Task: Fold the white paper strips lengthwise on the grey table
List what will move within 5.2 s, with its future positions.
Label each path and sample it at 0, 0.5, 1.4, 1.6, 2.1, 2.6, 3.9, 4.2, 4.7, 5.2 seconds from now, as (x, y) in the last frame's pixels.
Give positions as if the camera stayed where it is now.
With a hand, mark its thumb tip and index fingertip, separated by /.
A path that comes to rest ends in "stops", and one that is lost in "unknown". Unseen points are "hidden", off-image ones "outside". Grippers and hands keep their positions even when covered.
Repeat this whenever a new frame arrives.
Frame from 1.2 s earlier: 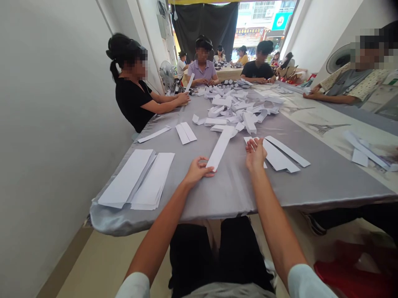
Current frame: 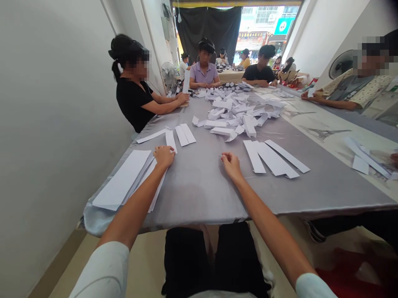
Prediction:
white paper strip: (170, 142) (169, 140) (170, 138) (162, 138) (174, 136) (171, 136) (175, 137) stops
white paper strip: hidden hidden hidden hidden hidden hidden (162, 173) (182, 162) (221, 178) (226, 187)
left hand: (174, 151)/(173, 151) (182, 153)/(179, 156) (178, 147)/(175, 146) (171, 147)/(171, 146) (175, 148)/(174, 150) (179, 150)/(178, 148) (164, 167)/(161, 155) (175, 147)/(172, 134) (214, 160)/(211, 150) (216, 164)/(211, 151)

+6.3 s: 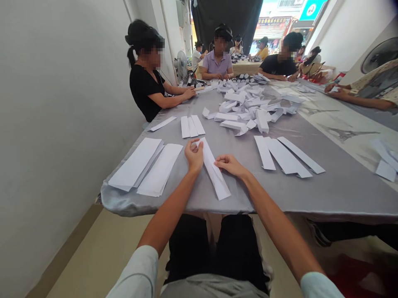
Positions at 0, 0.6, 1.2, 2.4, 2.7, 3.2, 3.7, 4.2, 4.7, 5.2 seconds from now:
white paper strip: (213, 169) (214, 161) (198, 152) (210, 165) (213, 150) (220, 151) (226, 154) (227, 163) (231, 165) (245, 159)
left hand: (204, 141)/(200, 141) (219, 154)/(214, 148) (199, 143)/(190, 143) (181, 137)/(183, 141) (209, 145)/(209, 146) (221, 159)/(220, 158) (222, 157)/(220, 159) (225, 167)/(220, 167) (225, 171)/(222, 169) (224, 169)/(223, 168)
right hand: (213, 163)/(215, 166) (216, 156)/(219, 161) (213, 164)/(217, 168) (215, 164)/(220, 169) (218, 155)/(220, 158) (219, 151)/(222, 157) (219, 153)/(221, 157) (224, 149)/(225, 154) (244, 141)/(243, 144) (270, 141)/(269, 141)

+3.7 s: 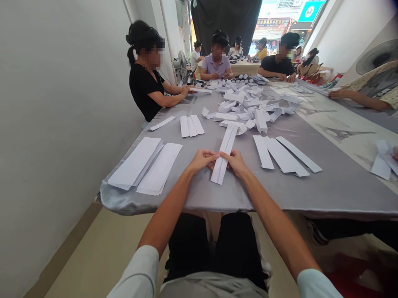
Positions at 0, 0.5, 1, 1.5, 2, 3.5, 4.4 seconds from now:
white paper strip: (225, 153) (226, 162) (230, 164) (244, 158) (243, 157) (220, 145) (206, 148)
left hand: (221, 156)/(219, 158) (224, 166)/(219, 166) (224, 170)/(221, 168) (223, 168)/(222, 167) (225, 164)/(224, 163) (204, 144)/(198, 141) (210, 146)/(205, 146)
right hand: (218, 152)/(220, 157) (223, 149)/(224, 154) (242, 140)/(242, 144) (268, 140)/(267, 141) (270, 141)/(264, 142) (244, 140)/(244, 139) (227, 145)/(231, 149)

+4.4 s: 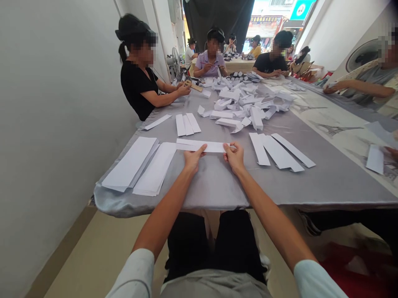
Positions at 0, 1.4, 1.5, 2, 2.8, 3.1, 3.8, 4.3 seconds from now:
white paper strip: (203, 147) (218, 149) (219, 149) (252, 141) (241, 153) (243, 146) (254, 145) (254, 142)
left hand: (207, 144)/(202, 145) (197, 140)/(196, 144) (200, 141)/(198, 144) (198, 140)/(200, 144) (203, 142)/(203, 146) (204, 143)/(203, 147) (204, 144)/(205, 147) (192, 158)/(193, 154)
right hand: (224, 143)/(228, 147) (239, 152)/(240, 154) (240, 153)/(243, 156) (265, 149)/(261, 145) (240, 172)/(237, 159) (242, 163)/(239, 153) (256, 157)/(255, 150) (254, 153)/(254, 146)

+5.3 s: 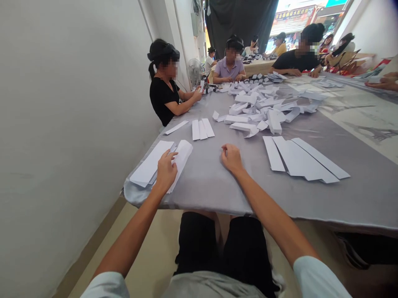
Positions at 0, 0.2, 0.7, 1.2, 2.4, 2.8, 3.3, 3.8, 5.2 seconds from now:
white paper strip: (180, 161) (187, 154) (222, 137) (218, 140) (215, 139) (201, 135) (217, 135) (232, 140) (218, 173)
left hand: (174, 164)/(179, 153) (182, 156)/(181, 148) (218, 141)/(213, 138) (217, 142)/(219, 144) (220, 146)/(218, 147) (207, 139)/(206, 141) (218, 145)/(219, 148) (225, 161)/(226, 158) (226, 166)/(226, 165)
right hand: (225, 151)/(221, 148) (224, 149)/(221, 148) (221, 143)/(225, 137) (217, 147)/(218, 137) (217, 148)/(219, 154) (210, 156)/(216, 166) (216, 150)/(221, 159) (228, 142)/(228, 148) (233, 140)/(232, 146)

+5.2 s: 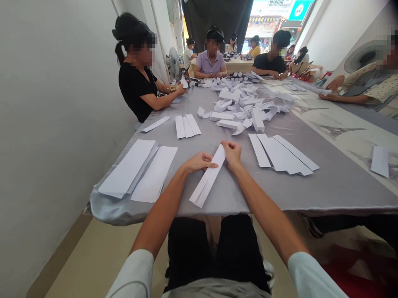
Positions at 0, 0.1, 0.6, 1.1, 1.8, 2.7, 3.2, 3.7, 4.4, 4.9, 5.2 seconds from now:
white paper strip: (209, 175) (210, 172) (196, 151) (190, 147) (208, 137) (203, 127) (184, 136) (197, 138) (197, 133) stops
left hand: (218, 167)/(216, 166) (218, 165)/(217, 163) (193, 142)/(191, 143) (186, 141)/(184, 142) (212, 151)/(208, 148) (208, 148)/(202, 148) (186, 146)/(187, 138) (201, 151)/(199, 148) (193, 154)/(193, 146) (167, 166)/(161, 152) (170, 166)/(159, 152)
right hand: (223, 139)/(222, 145) (227, 137)/(224, 143) (209, 165)/(198, 155) (205, 166)/(200, 163) (205, 156)/(211, 150) (207, 152)/(211, 150) (207, 154)/(210, 152) (208, 154)/(209, 153) stops

